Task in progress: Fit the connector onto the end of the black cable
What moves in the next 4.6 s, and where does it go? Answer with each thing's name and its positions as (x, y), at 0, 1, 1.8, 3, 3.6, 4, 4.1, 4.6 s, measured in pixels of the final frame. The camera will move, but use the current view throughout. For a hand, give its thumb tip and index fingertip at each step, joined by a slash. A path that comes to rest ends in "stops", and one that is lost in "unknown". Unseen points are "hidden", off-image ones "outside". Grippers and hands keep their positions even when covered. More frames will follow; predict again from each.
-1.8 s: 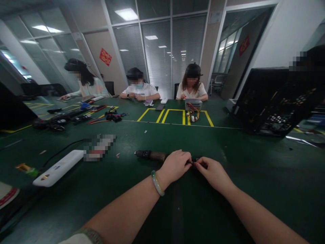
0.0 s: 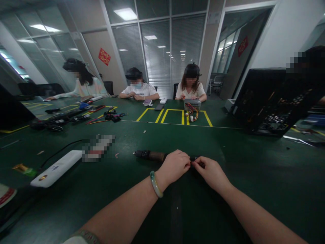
left hand: (190, 166)/(189, 167) (190, 164)/(189, 162) (189, 164)/(190, 160) (188, 164)/(190, 164) (189, 164)/(189, 163) (189, 164)/(190, 164) (189, 164)/(190, 163) (172, 145)/(173, 139)

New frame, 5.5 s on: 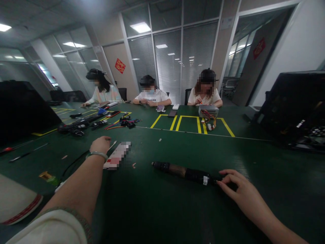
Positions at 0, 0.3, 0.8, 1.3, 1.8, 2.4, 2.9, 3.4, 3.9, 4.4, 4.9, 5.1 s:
thin black cable end with small connector: (215, 181) (216, 181) (221, 182) (218, 181) (219, 182) (220, 186) stops
left hand: (112, 142)/(110, 141) (120, 136)/(118, 134) (222, 200)/(228, 181) (219, 186)/(217, 182) stops

